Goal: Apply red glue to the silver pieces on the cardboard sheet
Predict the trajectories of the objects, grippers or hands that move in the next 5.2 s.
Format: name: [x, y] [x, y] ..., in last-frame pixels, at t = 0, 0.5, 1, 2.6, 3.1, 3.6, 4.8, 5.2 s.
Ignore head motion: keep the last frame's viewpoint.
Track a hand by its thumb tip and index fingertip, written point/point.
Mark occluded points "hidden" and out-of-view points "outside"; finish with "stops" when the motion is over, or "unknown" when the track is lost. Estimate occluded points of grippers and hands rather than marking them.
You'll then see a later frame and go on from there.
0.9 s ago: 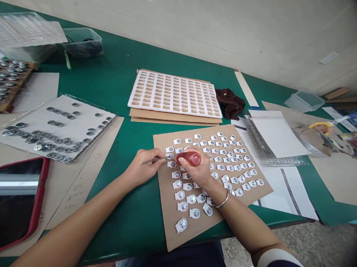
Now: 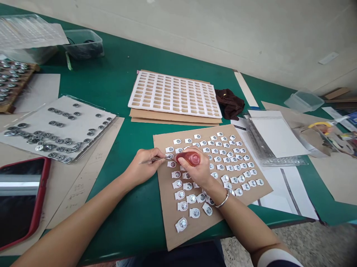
red glue squeeze bottle: [190, 159] [198, 151] [236, 134] [307, 197] [337, 228] [310, 185] [180, 138] [175, 144]
thin metal tweezers: [153, 161] [153, 160] [146, 150] hidden hidden hidden [160, 187] [162, 187]
cardboard sheet with silver pieces on white tabs: [206, 178] [206, 178] [206, 178] [206, 178] [206, 178] hidden [200, 191] [200, 191]
left hand: [154, 161]/[155, 162] [154, 162]/[155, 162] [151, 151]/[148, 151] unknown
right hand: [170, 161]/[173, 156] [183, 151]/[182, 149] [229, 131]/[219, 127] [303, 181]/[289, 177] [340, 208]/[316, 203] [309, 168]/[287, 171] [162, 136]/[165, 138] [151, 152]/[159, 149]

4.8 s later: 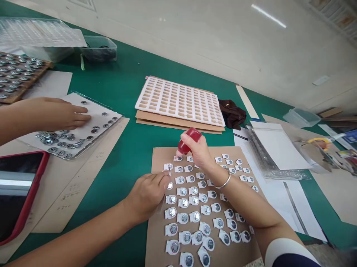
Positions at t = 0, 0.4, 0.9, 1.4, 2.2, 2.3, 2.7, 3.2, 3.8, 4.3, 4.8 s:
red glue squeeze bottle: [189, 141] [182, 147] [178, 153] [178, 153] [178, 153] [178, 154] [178, 153] [179, 152] [179, 152] stops
right hand: [171, 137]/[172, 140] [158, 153]/[165, 151] [154, 159]/[163, 157] [153, 161]/[162, 158] [154, 159]/[162, 158] [153, 160]/[162, 158] [154, 160]/[162, 158] [155, 159]/[163, 157] [155, 157]/[164, 156] [156, 156]/[165, 155] [158, 156]/[167, 155]

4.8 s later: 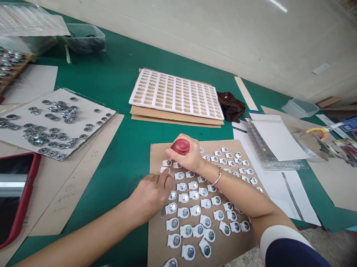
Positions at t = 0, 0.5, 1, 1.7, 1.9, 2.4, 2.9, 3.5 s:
red glue squeeze bottle: [180, 147] [182, 150] [184, 152] [193, 154] [191, 154] [190, 156] stops
thin metal tweezers: [166, 191] [165, 192] [160, 190] [158, 188] stops
right hand: [155, 153]/[164, 151] [156, 157]/[165, 154] [159, 159]/[168, 154] [168, 158]/[173, 154] [167, 159]/[172, 154] [165, 162]/[171, 155] stops

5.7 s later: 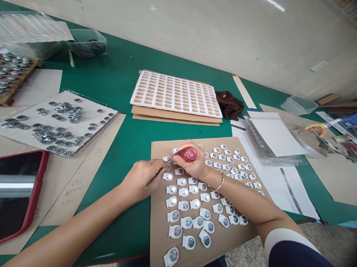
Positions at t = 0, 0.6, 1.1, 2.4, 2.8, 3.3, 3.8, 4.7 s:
red glue squeeze bottle: [187, 154] [185, 155] [184, 153] [187, 145] [216, 128] [217, 123] [210, 122] [185, 134]
thin metal tweezers: [155, 177] [154, 173] [154, 172] [153, 170] [150, 168] [160, 148] [173, 166] [176, 167]
left hand: [153, 173]/[157, 173] [153, 170]/[156, 171] [153, 169]/[155, 171] [153, 170]/[156, 169] [152, 165]/[153, 163] [165, 149]/[162, 150] [167, 164]/[170, 160] [166, 165]/[168, 166]
right hand: [163, 160]/[168, 157] [161, 161]/[167, 156] [159, 160]/[165, 155] [166, 146]/[171, 149] [210, 116]/[201, 122] [205, 119]/[201, 121] [195, 113]/[193, 122] [163, 139]/[171, 140]

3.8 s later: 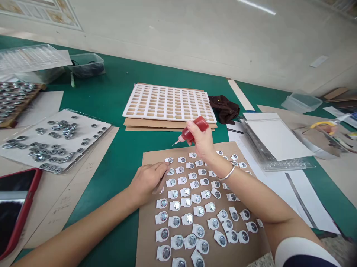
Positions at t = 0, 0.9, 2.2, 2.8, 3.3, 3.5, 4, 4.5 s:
red glue squeeze bottle: [194, 131] [172, 144] [172, 145] [173, 145] [174, 145] [174, 144] [175, 145] [175, 148]
left hand: [155, 176]/[159, 172] [154, 177]/[158, 178] [153, 177]/[159, 178] [154, 176]/[159, 178] [153, 177]/[159, 180] [153, 177]/[159, 179] [154, 178]/[157, 181] [154, 172]/[157, 173]
right hand: [177, 123]/[177, 132] [149, 151]/[158, 151] [149, 151]/[159, 151] [150, 149]/[159, 150] [151, 148]/[160, 149] [151, 148]/[161, 149] [153, 149]/[162, 149] [152, 152]/[162, 151]

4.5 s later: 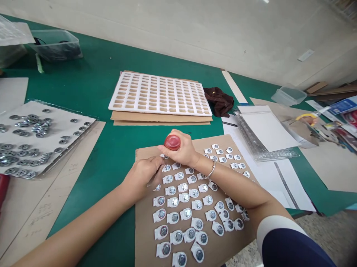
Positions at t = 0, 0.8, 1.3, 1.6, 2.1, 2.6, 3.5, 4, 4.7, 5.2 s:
red glue squeeze bottle: [172, 143] [186, 144] [186, 145] [184, 145] [183, 148] [182, 150] [182, 150] [180, 150] [185, 147] [183, 147]
thin metal tweezers: [156, 174] [151, 168] [151, 168] [151, 169] [152, 168] [152, 168] [152, 167] [152, 167] [147, 161] [147, 161]
left hand: [149, 170]/[153, 171] [150, 166]/[152, 168] [150, 167]/[152, 166] [149, 167]/[152, 166] [149, 167]/[152, 168] [149, 166]/[151, 168] [149, 167]/[151, 168] [150, 167]/[152, 168] [150, 162]/[150, 162] [150, 162]/[149, 163]
right hand: [148, 149]/[158, 147] [162, 149]/[167, 146] [162, 149]/[167, 147] [161, 150]/[167, 146] [158, 154]/[164, 149] [158, 155]/[163, 151] [155, 157]/[162, 151] [155, 158]/[162, 153] [160, 152]/[166, 149] [158, 153]/[165, 150]

